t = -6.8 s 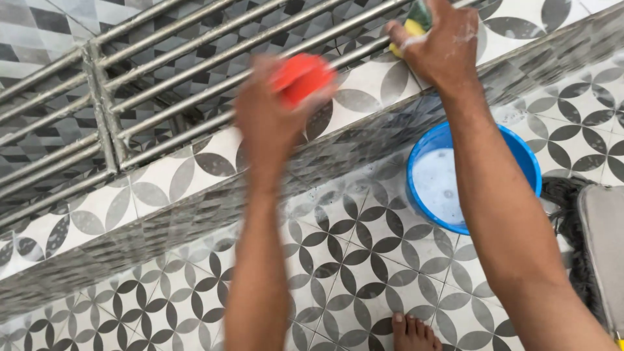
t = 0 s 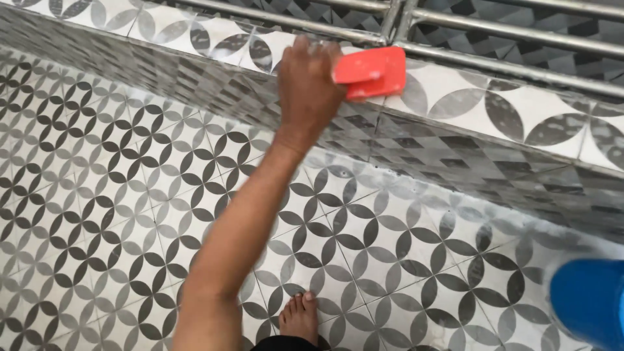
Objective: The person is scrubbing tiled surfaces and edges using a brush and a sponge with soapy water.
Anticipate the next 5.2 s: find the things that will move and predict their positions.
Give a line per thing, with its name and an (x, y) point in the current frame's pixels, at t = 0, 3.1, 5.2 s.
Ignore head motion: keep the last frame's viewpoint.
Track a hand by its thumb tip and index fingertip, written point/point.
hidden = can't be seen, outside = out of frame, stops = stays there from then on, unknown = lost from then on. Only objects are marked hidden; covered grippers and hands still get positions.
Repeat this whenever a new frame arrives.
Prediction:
red and orange scrub brush: (371, 73) (331, 45) (287, 78)
left hand: (323, 66)/(325, 46) (303, 38)/(307, 21) (255, 72)/(248, 69)

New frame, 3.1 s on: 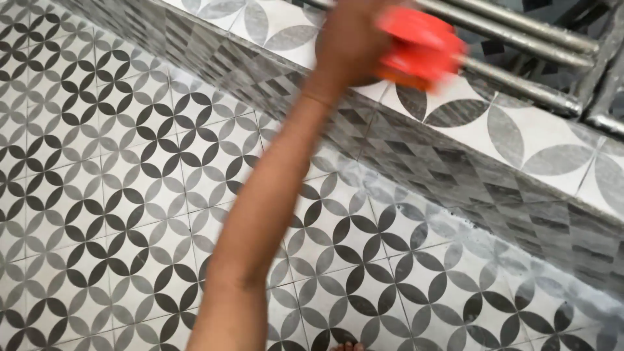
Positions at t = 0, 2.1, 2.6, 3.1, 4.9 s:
red and orange scrub brush: (419, 47) (365, 71) (262, 85) (304, 89) (352, 180)
left hand: (391, 32)/(402, 15) (334, 58)/(324, 51) (254, 100)/(240, 89) (329, 112)/(301, 102) (353, 169)/(337, 152)

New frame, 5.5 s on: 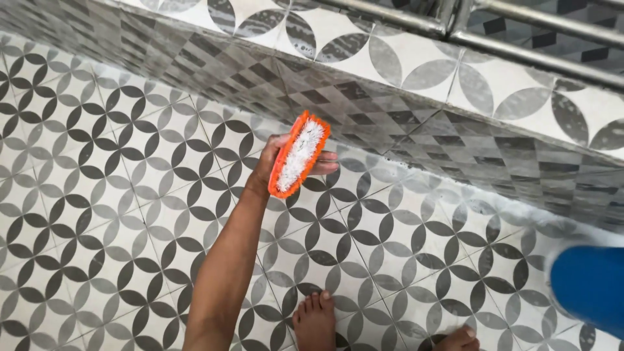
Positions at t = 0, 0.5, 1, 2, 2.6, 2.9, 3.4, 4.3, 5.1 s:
red and orange scrub brush: (299, 154) (311, 144) (326, 143) (310, 161) (295, 124) outside (414, 70) (420, 104) outside
yellow and green sponge: hidden hidden (588, 260) hidden outside (414, 7) outside (477, 10) (520, 9)
left hand: (287, 134)/(324, 132) (297, 125)/(328, 120) (319, 125)/(336, 109) (309, 147)/(295, 138) (300, 111)/(265, 104) (310, 20)/outside (431, 79)/(393, 60) (438, 108)/(403, 101) outside

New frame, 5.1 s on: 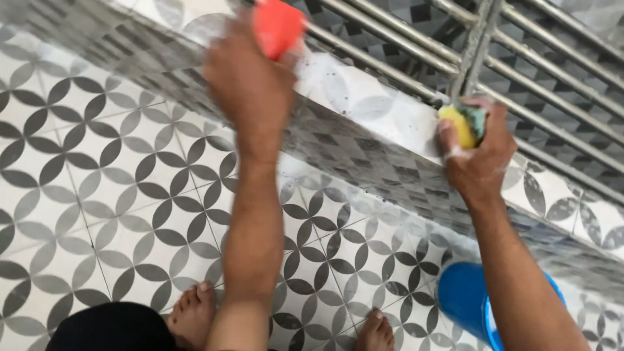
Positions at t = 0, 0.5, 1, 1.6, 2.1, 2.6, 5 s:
red and orange scrub brush: (278, 27) (444, 106) (283, 138) (246, 127) (318, 173) (334, 185) (299, 137)
yellow and green sponge: (462, 125) (520, 117) (445, 122) (445, 130) (450, 123) (445, 125) hidden
left hand: (298, 51)/(251, 29) (435, 138)/(432, 92) (302, 148)/(262, 139) (263, 131)/(230, 127) (325, 174)/(304, 175) (327, 183)/(328, 186) (302, 150)/(290, 136)
right hand: (445, 122)/(466, 108) (532, 97)/(530, 97) (428, 123)/(448, 106) (432, 129)/(450, 114) (437, 124)/(452, 109) (434, 128)/(447, 111) unknown

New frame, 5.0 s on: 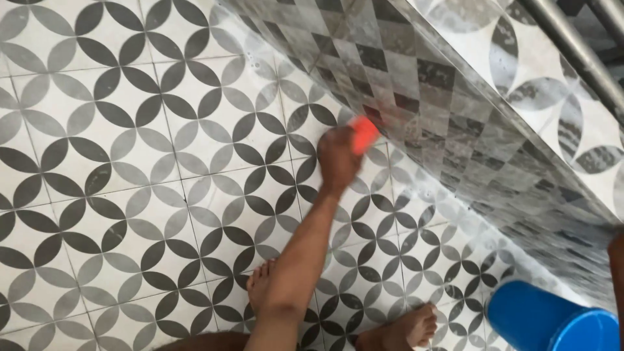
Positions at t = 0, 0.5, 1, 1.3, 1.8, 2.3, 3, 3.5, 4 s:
red and orange scrub brush: (363, 135) (355, 134) (303, 103) (392, 133) (353, 137) (368, 141) (385, 120) (398, 152) (397, 174)
left hand: (361, 150)/(354, 131) (348, 127)/(329, 135) (310, 100)/(287, 105) (416, 160)/(367, 135) (356, 148)/(338, 134) (383, 153)/(358, 147) (398, 140)/(368, 135) (408, 170)/(390, 156) (406, 188)/(388, 178)

